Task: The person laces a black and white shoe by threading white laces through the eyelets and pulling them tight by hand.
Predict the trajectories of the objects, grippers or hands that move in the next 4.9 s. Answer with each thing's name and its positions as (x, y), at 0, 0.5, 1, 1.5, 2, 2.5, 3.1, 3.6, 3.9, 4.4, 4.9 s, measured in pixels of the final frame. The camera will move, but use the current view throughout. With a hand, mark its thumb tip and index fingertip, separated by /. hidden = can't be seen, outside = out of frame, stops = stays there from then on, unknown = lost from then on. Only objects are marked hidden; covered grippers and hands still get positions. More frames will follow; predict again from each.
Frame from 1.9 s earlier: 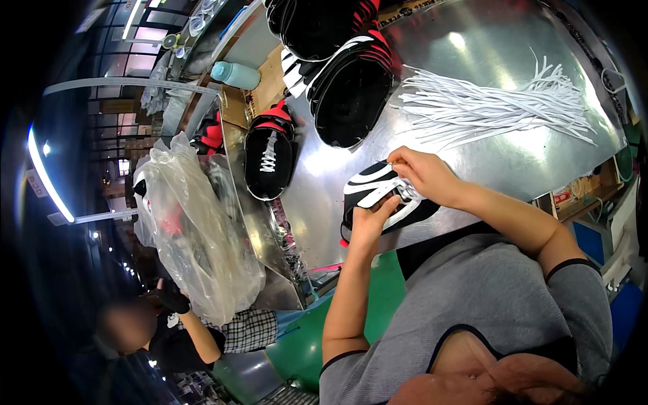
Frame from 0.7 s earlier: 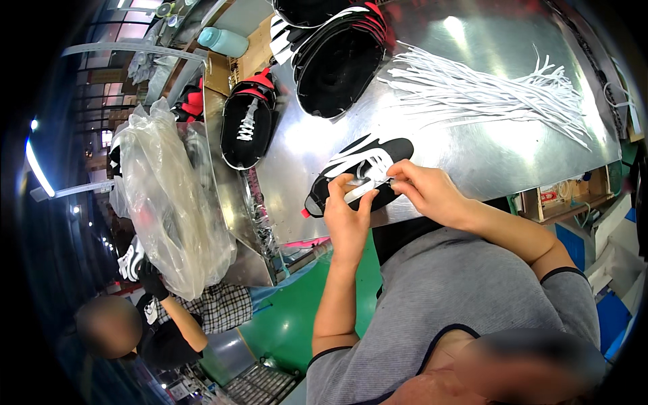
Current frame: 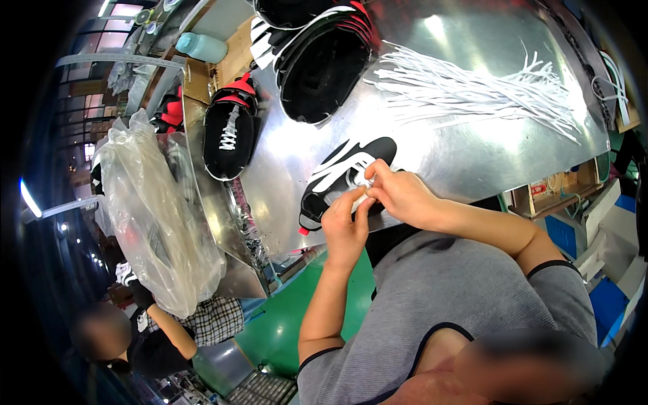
black and white shoe upper: (347, 182) (359, 187) (364, 199) (361, 200) (360, 197) (359, 196) (359, 189) (359, 188) (362, 184) (361, 178) (343, 173)
white shoelace: (362, 178) (362, 200) (381, 197) (381, 202) (379, 204) (375, 194) (364, 190) (370, 189) (378, 176) (373, 171) (355, 166)
small lacing awl: (370, 189) (354, 197) (369, 152) (372, 172) hidden hidden (376, 184) (365, 163) (394, 153) (396, 170) (416, 243)
left hand: (370, 200)/(362, 191) (373, 210)/(363, 209) (378, 217)/(369, 216) (363, 192)/(339, 188) (360, 199)/(339, 190) (350, 201)/(331, 182) (359, 207)/(340, 195) (375, 205)/(362, 199) (353, 193)/(324, 180) (345, 193)/(324, 178) (353, 185)/(346, 176)
right hand: (373, 192)/(373, 178) (366, 205)/(365, 194) (360, 171)/(348, 160) (358, 183)/(359, 179) (379, 192)/(379, 185) (379, 184)/(375, 169) (367, 194)/(368, 187) (354, 177)/(361, 174) (380, 166)/(383, 163) (387, 180)/(393, 172) (419, 247)/(418, 242)

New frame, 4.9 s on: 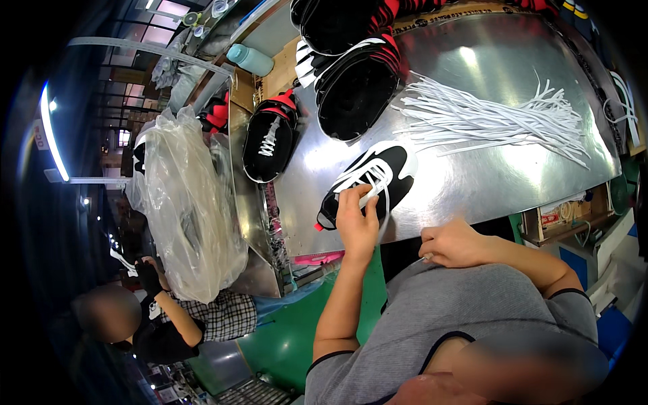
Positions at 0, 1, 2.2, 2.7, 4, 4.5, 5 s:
black and white shoe upper: (367, 186) (365, 183) (367, 192) (367, 190) (364, 208) (373, 203) (369, 210)
white shoelace: (378, 182) (386, 184) (381, 179) (384, 179) (383, 213) (379, 195) (381, 206)
small lacing awl: (426, 258) (409, 193) (397, 182) (399, 196) hidden (376, 153) (390, 181)
left hand: (374, 198)/(369, 189) (374, 206)/(372, 196) (386, 198)/(376, 193) (384, 198)/(371, 194) (379, 216)/(376, 214) (386, 217)/(381, 213) (359, 197)/(345, 184)
right hand: (429, 262)/(429, 257) (394, 205)/(400, 206) (385, 187)/(389, 182) (406, 194)/(409, 192) (390, 204)/(384, 198) (366, 148)/(360, 137) (385, 196)/(381, 190)

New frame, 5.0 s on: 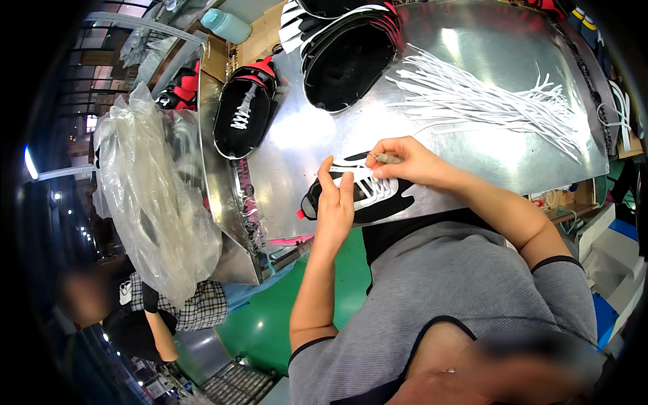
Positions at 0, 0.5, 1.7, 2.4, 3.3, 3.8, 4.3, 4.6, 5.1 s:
black and white shoe upper: (359, 189) (359, 187) (362, 182) (361, 174) (366, 172) (369, 169) (375, 167) (375, 174) (352, 193)
white shoelace: (374, 185) (375, 183) (375, 182) (370, 177) (378, 168) (378, 168) (389, 167) (388, 173) (361, 176)
small lacing awl: (385, 158) (377, 154) hidden (381, 179) (389, 196) (390, 185) (391, 178) (391, 173) (392, 165)
left hand: (349, 175)/(331, 160) (363, 171)/(343, 161) (364, 181)/(351, 161) (367, 182)/(352, 158) (371, 195)/(358, 183) (376, 190)/(364, 183) (382, 192)/(376, 181) (377, 208)/(371, 194) (328, 223)/(334, 199)
right hand: (379, 174)/(374, 168) (367, 164)/(364, 158) (377, 171)/(379, 164) (380, 177)/(371, 172) (387, 197)/(376, 182) (395, 191)/(400, 183) (409, 168)/(409, 164) (398, 149)/(397, 141) (381, 172)/(376, 162)

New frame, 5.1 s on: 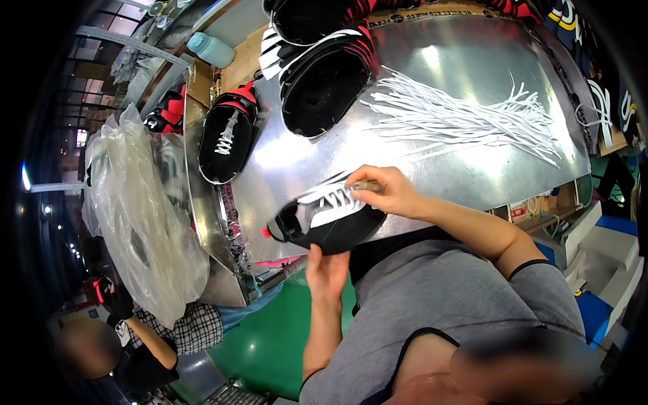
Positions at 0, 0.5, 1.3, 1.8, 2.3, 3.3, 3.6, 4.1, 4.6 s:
black and white shoe upper: (329, 216) (213, 200) (225, 126) stops
black and white shoe upper: (324, 89) (324, 89) (325, 84) (287, 227) (315, 212) (327, 197) (318, 198) (314, 211) (327, 225)
white shoelace: (339, 198) (286, 166) (221, 128) stops
white shoelace: hidden hidden hidden hidden (438, 241) (358, 204) (358, 203) (366, 210) (382, 228)
small lacing awl: (368, 186) (393, 161) (357, 133) hidden hidden (367, 173) (365, 180) (364, 187) (354, 177)
left hand: (309, 245)/(314, 222) (237, 179)/(224, 172) (313, 117)/(296, 113) (347, 215)/(340, 202) (311, 208)/(301, 203) (329, 183)/(348, 173) (330, 187)/(340, 175) (334, 192)/(340, 186) (353, 198)/(346, 183)
right hand: (357, 194)/(352, 185) (391, 169)/(390, 159) (349, 147)/(348, 143) (408, 117)/(406, 114) (419, 199)/(417, 201) (352, 180)/(352, 183) (348, 187)/(350, 191) (356, 191)/(355, 188) (356, 179)/(355, 177)

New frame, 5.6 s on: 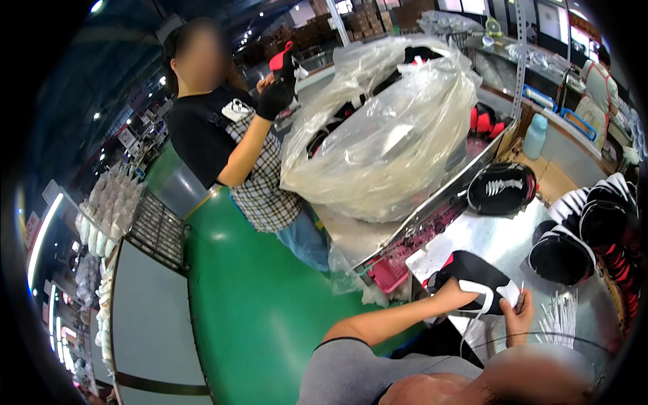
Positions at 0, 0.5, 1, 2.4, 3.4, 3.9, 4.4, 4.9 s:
black and white shoe upper: (474, 281) (487, 287) (517, 283) (496, 308) (493, 313) (507, 308) (507, 299) (486, 297)
white shoelace: (474, 322) (484, 318) (515, 321) (512, 315) (510, 317) (509, 335) (510, 325) (482, 315)
small lacing awl: (519, 301) hidden hidden (517, 325) (536, 319) (546, 315) (541, 319) hidden
left hand: (479, 290)/(481, 284) (482, 308)/(483, 300) (510, 303)/(515, 290) (498, 327)/(502, 311) (499, 330)/(505, 323) (490, 327)/(496, 327) (494, 319)/(496, 316) (489, 312)/(482, 310)
right hand: (504, 300)/(513, 291) (520, 309)/(524, 304) (504, 339)/(502, 345) (509, 320)/(510, 319) (501, 330)/(506, 329) (541, 319)/(539, 316) (526, 320)/(536, 313) (505, 321)/(520, 312)

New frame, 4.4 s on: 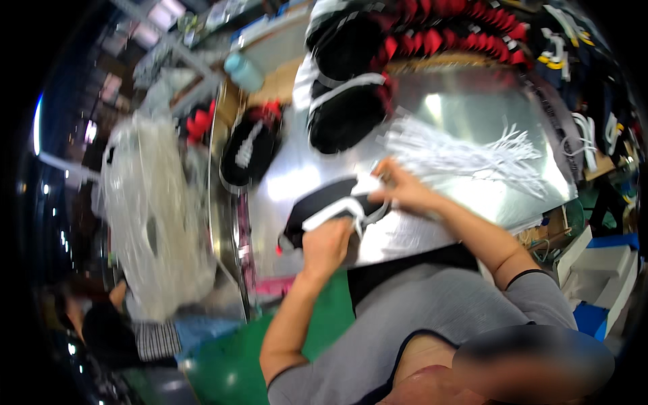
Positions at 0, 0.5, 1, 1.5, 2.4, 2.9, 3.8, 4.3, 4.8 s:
black and white shoe upper: (334, 210) (325, 226) (322, 229) (323, 230) (329, 234) (337, 231) (334, 220) (339, 223) (338, 233)
white shoelace: (367, 216) (346, 233) (355, 250) (355, 250) (359, 251) (363, 252) (329, 236) (354, 215) (355, 225)
small lacing awl: (385, 177) hidden hidden hidden (380, 201) (380, 200) (383, 194) (376, 196) (371, 202)
left hand: (347, 231)/(345, 228) (343, 228)/(345, 228) (344, 234)/(345, 237) (337, 231)/(339, 236) (331, 230)/(332, 229) (341, 233)/(340, 233) (286, 254)/(285, 251) (337, 206)/(334, 203) (334, 212)/(345, 227)
right hand: (372, 197)/(377, 178) (355, 222)/(363, 196) (354, 214)/(364, 194) unknown

